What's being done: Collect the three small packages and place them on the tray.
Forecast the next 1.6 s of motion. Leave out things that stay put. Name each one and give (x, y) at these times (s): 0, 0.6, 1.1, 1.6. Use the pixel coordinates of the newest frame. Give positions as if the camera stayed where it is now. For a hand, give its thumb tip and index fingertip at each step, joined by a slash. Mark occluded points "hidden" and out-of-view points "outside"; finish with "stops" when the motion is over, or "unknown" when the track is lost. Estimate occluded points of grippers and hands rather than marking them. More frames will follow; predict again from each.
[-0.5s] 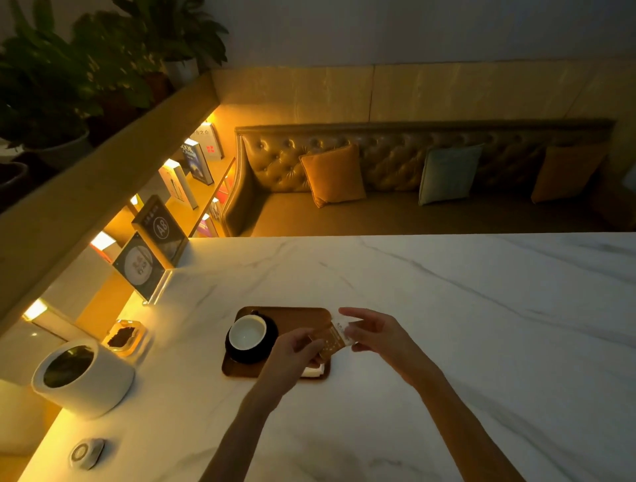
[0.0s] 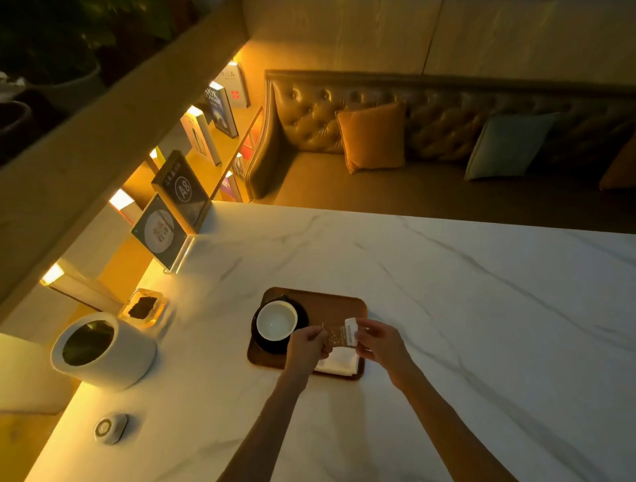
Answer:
small brown and white packets: (341, 334) (341, 321) stops
left hand: (324, 333)/(333, 337) (327, 315)/(329, 315) (329, 318)/(329, 319) (328, 314)/(325, 319)

